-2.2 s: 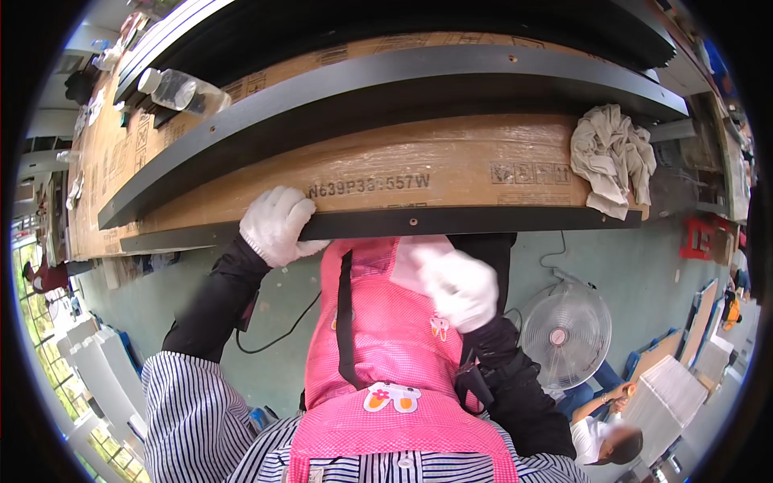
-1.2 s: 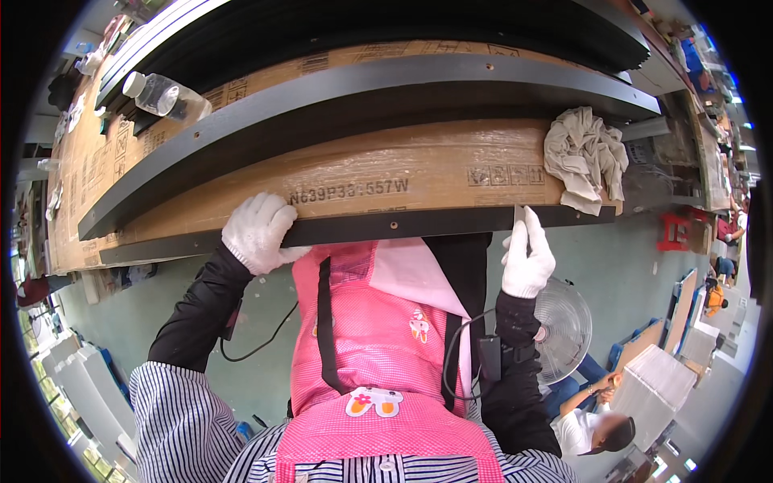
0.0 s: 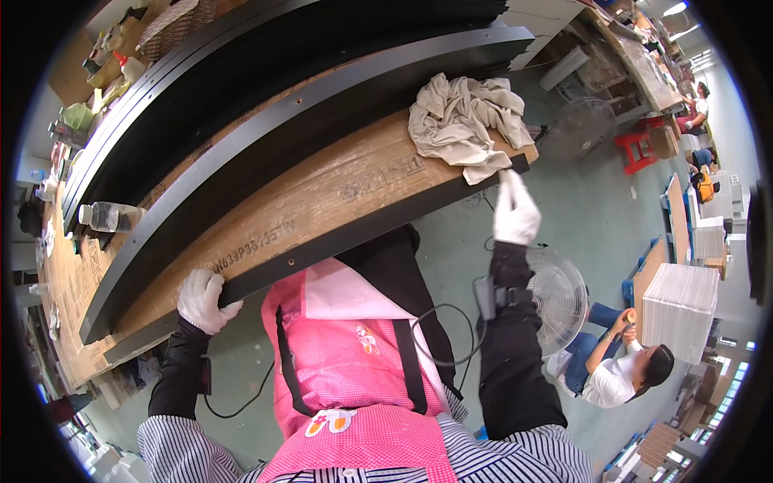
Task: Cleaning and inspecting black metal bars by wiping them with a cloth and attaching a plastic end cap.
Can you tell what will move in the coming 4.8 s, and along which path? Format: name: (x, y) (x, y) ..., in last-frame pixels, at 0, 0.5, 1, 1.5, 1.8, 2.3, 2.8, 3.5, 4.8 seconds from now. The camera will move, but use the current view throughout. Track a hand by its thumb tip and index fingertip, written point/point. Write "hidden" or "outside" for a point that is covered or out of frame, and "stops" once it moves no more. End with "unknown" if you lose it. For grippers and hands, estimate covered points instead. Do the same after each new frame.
long black metal bar: (248, 283) (302, 265) (304, 266) (305, 268) (304, 266) (308, 263) (277, 275) (288, 321) (261, 333)
small scraper blade: (502, 174) (370, 236) (428, 219) (454, 208) (442, 202) (375, 236) (358, 264) (329, 311) (375, 297)
left hand: (234, 305)/(218, 282) (209, 320)/(191, 298) (213, 320)/(191, 298) (213, 319)/(192, 298) (213, 320)/(193, 299) (211, 318)/(194, 299) (215, 315)/(197, 293) (285, 331)/(271, 315) (262, 336)/(247, 319)
right hand: (505, 182)/(510, 172) (377, 246)/(378, 228) (435, 229)/(439, 213) (463, 218)/(469, 201) (444, 212)/(445, 197) (385, 248)/(381, 229) (520, 219)/(511, 225) (303, 321)/(285, 297) (350, 306)/(326, 289)

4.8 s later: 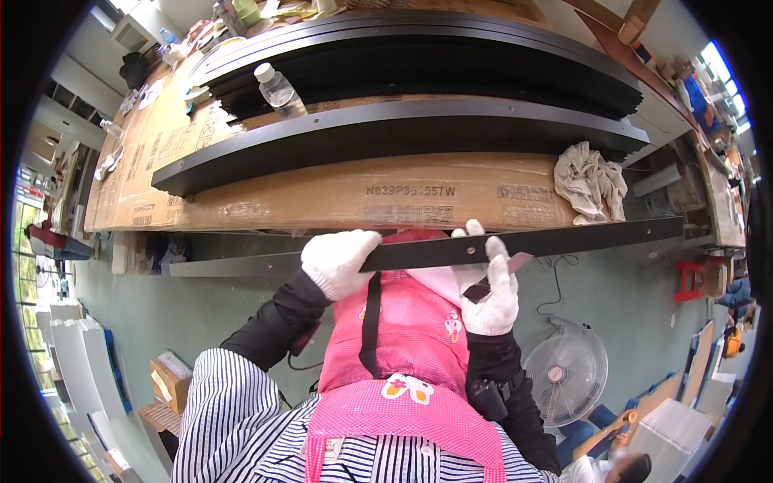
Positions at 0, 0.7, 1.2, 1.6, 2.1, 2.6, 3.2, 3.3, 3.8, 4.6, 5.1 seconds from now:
long black metal bar: (393, 257) (373, 275) (402, 257) (408, 224) (461, 245) (473, 267) (473, 285) (472, 287) (467, 292) (453, 284) (459, 264)
small scraper blade: (518, 261) (533, 264) (640, 286) (652, 292) (563, 260) (584, 274) (657, 284) (657, 295) (566, 278) (615, 261) (444, 271)
left hand: (378, 265)/(375, 244) (444, 267)/(449, 239) (216, 228)/(225, 189) (146, 218)/(135, 202) (429, 252)/(432, 229) (341, 257)/(337, 245) (242, 274)/(236, 263) (240, 276)/(235, 265) (309, 330)/(305, 328) (323, 308)/(320, 295) (366, 298)/(357, 283)
right hand: (493, 262)/(485, 240) (522, 250)/(509, 238) (632, 270)/(626, 255) (646, 278)/(643, 264) (519, 260)/(519, 229) (572, 261)/(553, 243) (654, 274)/(647, 261) (654, 280)/(649, 268) (582, 266)/(573, 247) (614, 256)/(608, 237) (438, 277)/(416, 272)

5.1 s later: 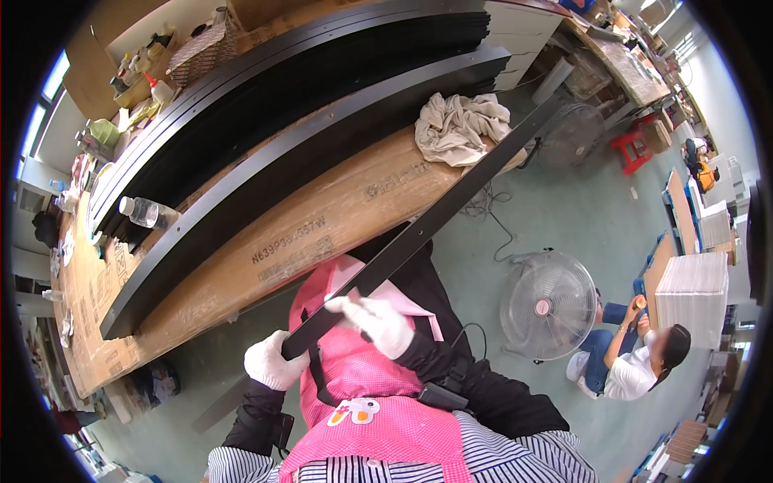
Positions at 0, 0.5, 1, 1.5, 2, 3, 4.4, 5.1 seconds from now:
long black metal bar: (372, 277) (386, 279) (363, 295) (328, 293) (320, 283) (311, 169) (275, 133) (300, 136)
small scraper blade: (353, 296) (587, 157) (492, 237) (449, 245) (443, 188) (418, 55) hidden (366, 43)
left hand: (307, 350)/(292, 340) (219, 383)/(210, 382) (274, 361)/(263, 354) (372, 282)/(362, 261) (146, 340)/(140, 323) (139, 316)/(123, 283) (132, 241)/(125, 223) (143, 238)/(140, 232)
right hand: (348, 305)/(330, 308) (565, 154)/(560, 141) (481, 244)/(460, 233) (427, 245)/(418, 231) (546, 197)/(536, 190) (391, 72)/(384, 59) (357, 64)/(357, 64) (347, 51)/(341, 55)

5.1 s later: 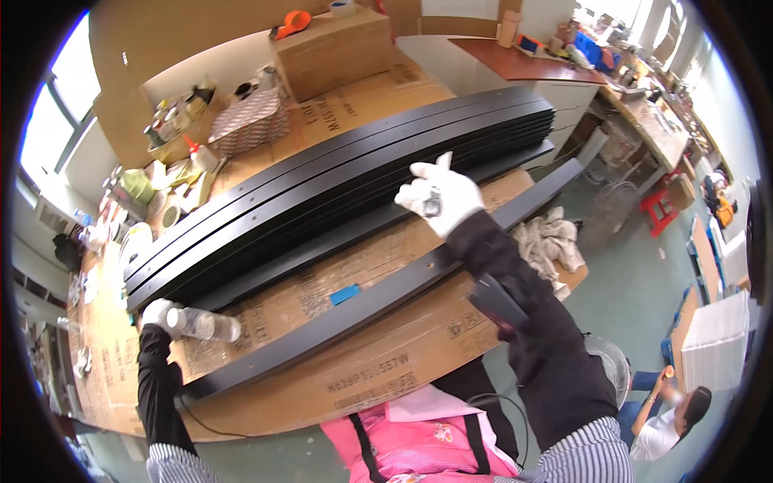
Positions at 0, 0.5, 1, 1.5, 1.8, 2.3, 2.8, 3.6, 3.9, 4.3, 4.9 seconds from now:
long black metal bar: (368, 302) (368, 302) (358, 283) (389, 303) (429, 329) (425, 349) (405, 357) (408, 348) (422, 346) (420, 347) (412, 348)
small scraper blade: (444, 161) (489, 346) (448, 380) hidden hidden hidden hidden hidden hidden (610, 223) hidden
crumpled off-white cloth: (550, 248) (550, 248) (550, 248) (546, 268) (555, 283) (601, 349) (551, 288) (538, 310) (587, 225) (614, 228) (513, 321)
left hand: (179, 323)/(175, 315) (141, 367)/(135, 374) (302, 346)/(284, 318) (294, 381)/(275, 357) (337, 418)/(321, 396) (368, 396)/(355, 376) (328, 414)/(312, 382) (328, 407)/(316, 378) stops
right hand: (425, 169)/(415, 170) (480, 351)/(466, 353) (441, 390)/(431, 389) (530, 223)/(534, 212) (503, 267)/(518, 250) (533, 315)/(536, 314) (508, 287)/(520, 266) (471, 318)/(489, 305) (558, 238)/(568, 235) (599, 228)/(609, 230) (484, 309)/(491, 300)

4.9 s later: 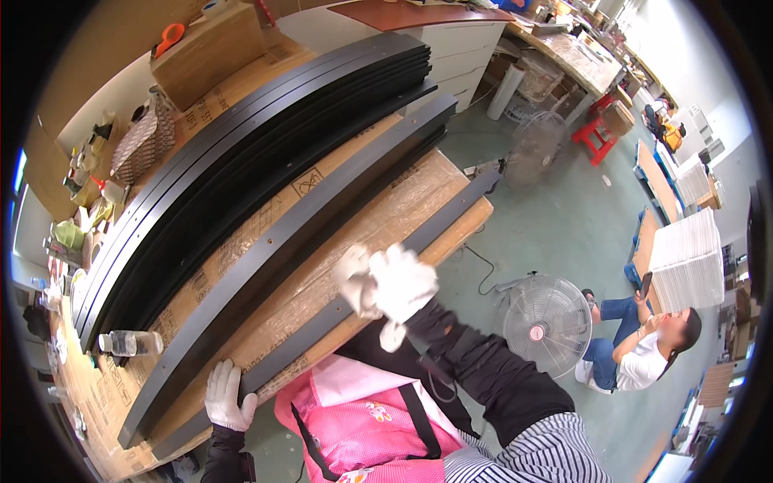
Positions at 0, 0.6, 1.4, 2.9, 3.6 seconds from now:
long black metal bar: (321, 324) (329, 318) (326, 316) (309, 328) (302, 340)
crumpled off-white cloth: (366, 284) (451, 202) (290, 355) (397, 242) (414, 219)
left hand: (254, 398)/(235, 371) (255, 398)/(236, 372) (252, 398)/(233, 373) (292, 363)/(276, 345) (221, 434)/(192, 414)
right hand: (384, 271)/(390, 260) (468, 200)/(472, 192) (279, 352)/(281, 345) (406, 236)/(405, 223) (412, 220)/(418, 205)

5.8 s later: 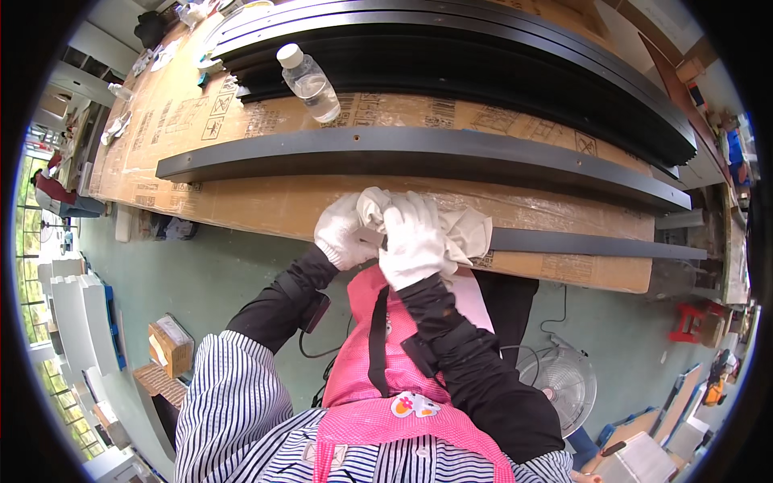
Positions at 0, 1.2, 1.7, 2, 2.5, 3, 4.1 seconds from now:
long black metal bar: (507, 240) (533, 260) (519, 296) (520, 300) (520, 298) (503, 285) (516, 263)
crumpled off-white cloth: (441, 229) (616, 255) (525, 278) (481, 289) (378, 330) (508, 267) (608, 241)
left hand: (394, 246)/(386, 215) (387, 271)/(395, 242) (408, 290)/(409, 328) (403, 307)/(423, 331) (387, 310)/(413, 293) (329, 288)/(340, 328) (432, 275)/(438, 254)
right hand: (396, 239)/(403, 213) (617, 255)/(632, 249) (516, 282)/(532, 266) (497, 293)/(500, 280) (407, 350)/(399, 340) (494, 280)/(509, 265) (604, 242)/(619, 241)

